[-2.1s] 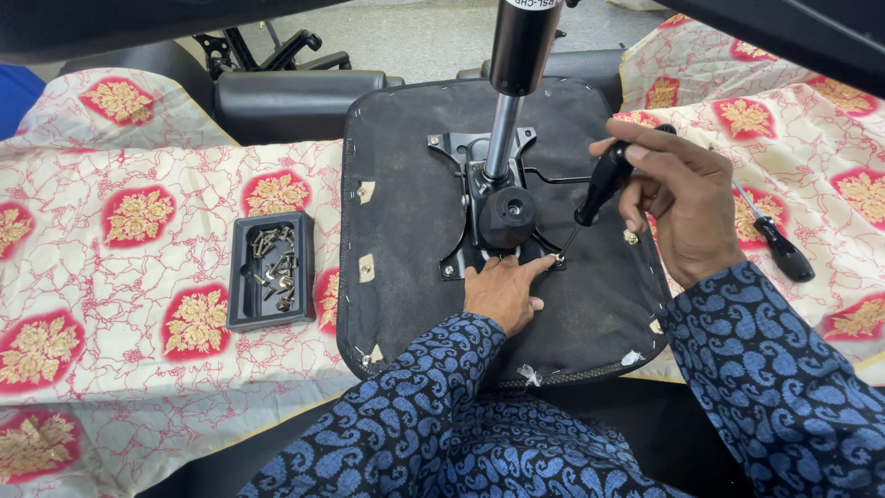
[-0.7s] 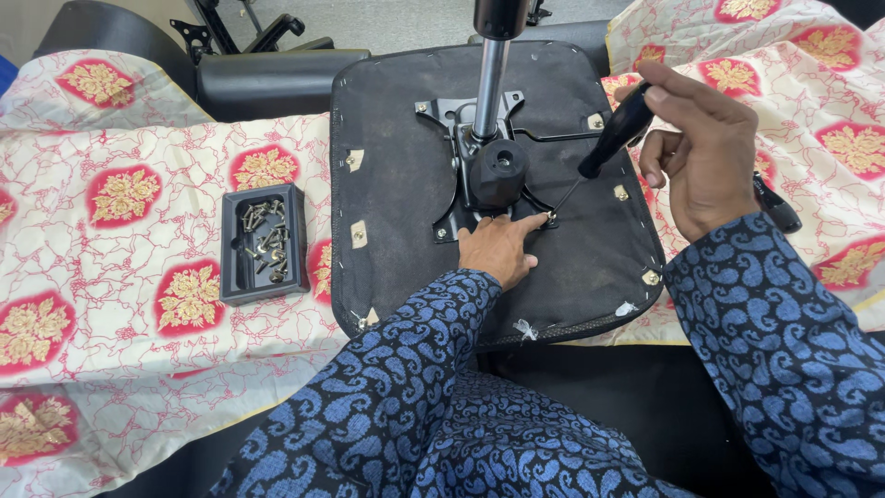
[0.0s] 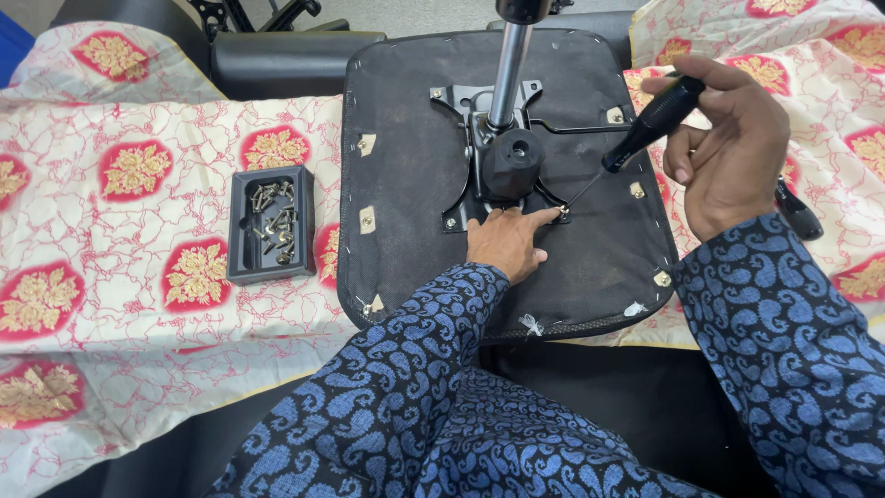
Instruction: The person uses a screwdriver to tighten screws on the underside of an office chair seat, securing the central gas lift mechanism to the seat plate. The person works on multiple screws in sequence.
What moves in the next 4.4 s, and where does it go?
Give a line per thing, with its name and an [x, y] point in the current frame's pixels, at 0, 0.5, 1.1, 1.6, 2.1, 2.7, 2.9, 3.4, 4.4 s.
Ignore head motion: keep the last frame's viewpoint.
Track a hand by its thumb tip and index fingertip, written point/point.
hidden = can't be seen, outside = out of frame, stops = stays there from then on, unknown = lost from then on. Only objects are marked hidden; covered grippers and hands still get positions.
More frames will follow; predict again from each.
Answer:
right hand: [711, 92]/[684, 72] [695, 86]/[674, 68] [695, 74]/[673, 57] [684, 75]/[670, 67] [706, 82]/[684, 61] [699, 67]/[673, 51] [673, 60]/[678, 43] [694, 57]/[698, 58] [685, 56]/[690, 51]

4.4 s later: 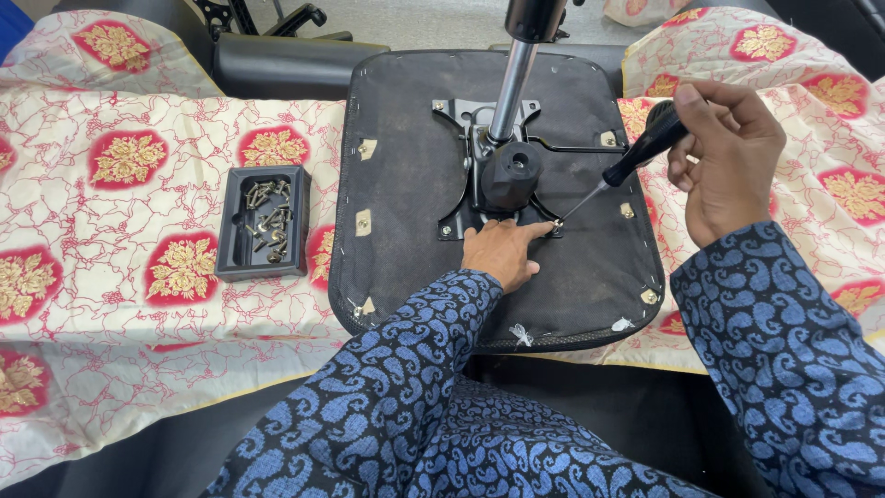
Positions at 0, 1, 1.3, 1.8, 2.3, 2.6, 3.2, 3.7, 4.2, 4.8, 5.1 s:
right hand: [680, 89]/[684, 85] [691, 91]/[688, 81] [698, 111]/[686, 84] [690, 110]/[673, 89] [678, 114]/[660, 91] [656, 93]/[664, 85] [661, 100]/[675, 86] [665, 112]/[675, 84] [665, 112]/[673, 86] [676, 118]/[673, 88] [678, 103]/[684, 88]

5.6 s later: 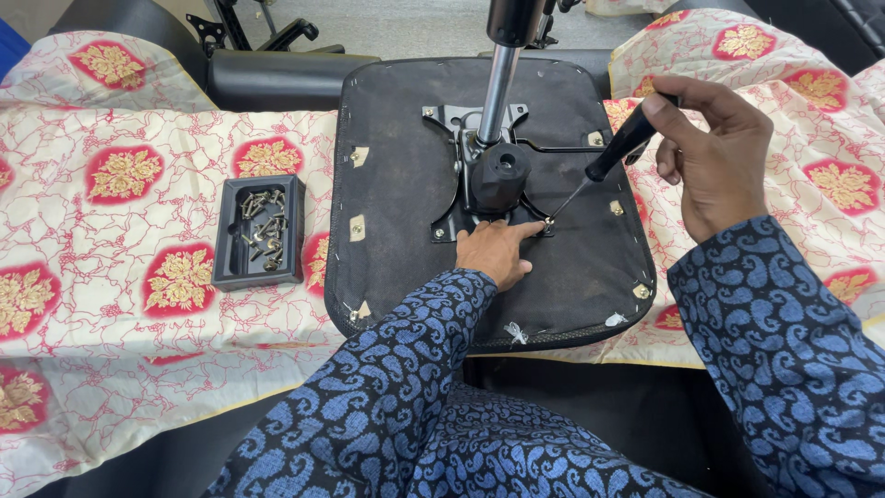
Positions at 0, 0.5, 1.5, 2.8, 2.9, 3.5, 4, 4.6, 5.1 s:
black-handled screwdriver: [611, 155] [617, 165] [667, 217] stops
small metal screw: [549, 221] [549, 221] [554, 223] [538, 221] hidden hidden hidden [522, 239] hidden
left hand: [529, 270]/[539, 226] [530, 270]/[540, 225] [532, 271]/[542, 226] [529, 268]/[530, 215] [529, 269]/[530, 215] [529, 267]/[529, 213] [526, 268]/[526, 214] [519, 245]/[513, 240] [290, 223]/[294, 229]
right hand: [656, 115]/[661, 95] [656, 126]/[664, 89] [707, 252]/[685, 255] [541, 226]/[551, 216] [542, 225]/[545, 217] [547, 227]/[542, 218] [555, 223]/[543, 219] [529, 236]/[529, 240] [528, 247]/[525, 257]

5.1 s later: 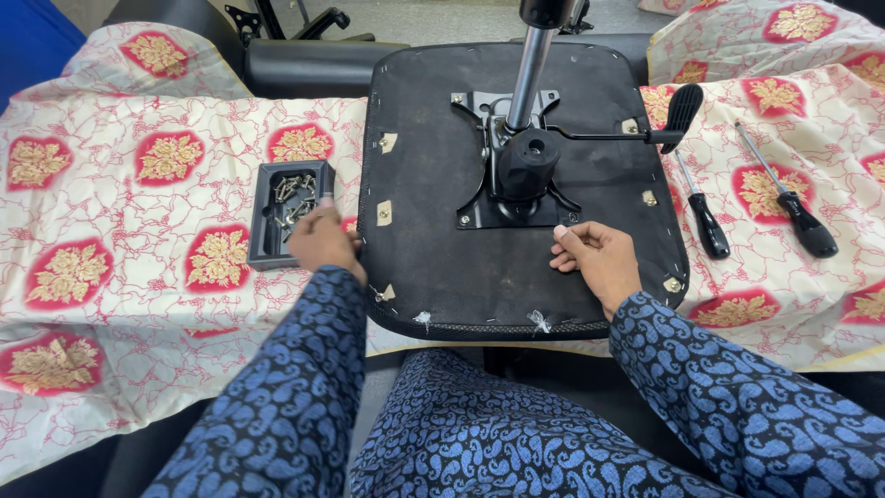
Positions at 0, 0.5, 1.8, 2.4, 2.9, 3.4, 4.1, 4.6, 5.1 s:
black-handled screwdriver: [700, 206] [700, 206] [775, 198] [587, 180] [506, 171] [506, 169] [491, 169] stops
left hand: [327, 202]/[331, 208] [273, 202]/[297, 213] [680, 231]/[638, 209] [528, 194]/[541, 210] [495, 246]/[473, 208] stops
right hand: [559, 230]/[556, 241] [560, 236]/[556, 243] [824, 257]/[798, 250] [631, 151]/[644, 114] [508, 155]/[516, 112] [504, 151]/[510, 102] [502, 120]/[496, 77] [496, 114]/[494, 93] [495, 123]/[500, 91]

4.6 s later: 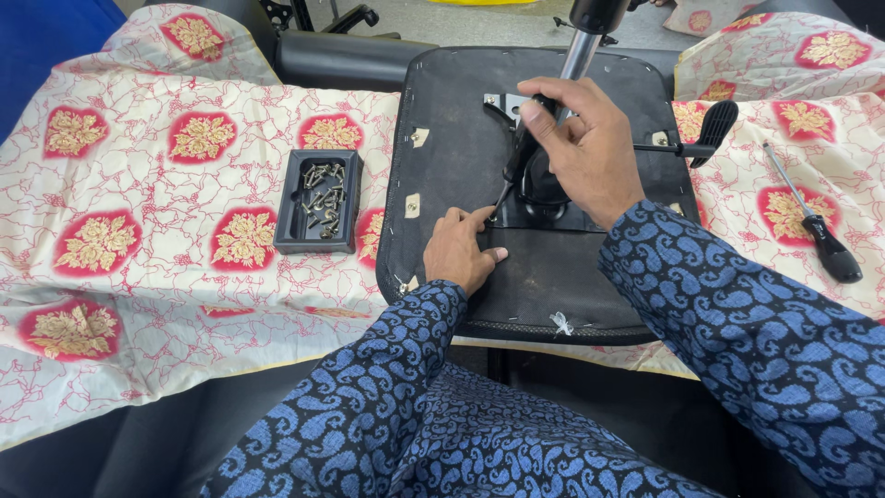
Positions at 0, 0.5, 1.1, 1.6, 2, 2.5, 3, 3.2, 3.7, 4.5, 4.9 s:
right hand: [523, 111]/[522, 90] [521, 121]/[528, 89] [525, 110]/[520, 85] [538, 106]/[537, 87] [545, 93]/[538, 86] [555, 94]/[546, 85] [557, 95]/[542, 82] [552, 92]/[548, 74] [548, 99]/[538, 81] [558, 106]/[546, 92] [564, 114]/[542, 95]

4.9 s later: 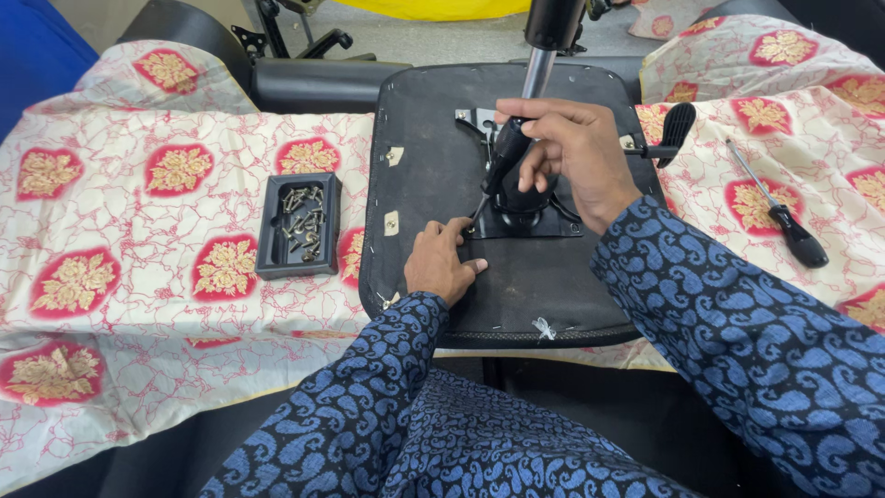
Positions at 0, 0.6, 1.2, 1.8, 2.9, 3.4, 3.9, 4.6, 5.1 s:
right hand: [527, 127]/[505, 109] [527, 118]/[506, 100] [531, 109]/[520, 99] [522, 99]/[513, 89] [520, 102]/[516, 87] [534, 98]/[527, 93] [529, 111]/[519, 91] [513, 119]/[501, 98] [524, 120]/[507, 96]

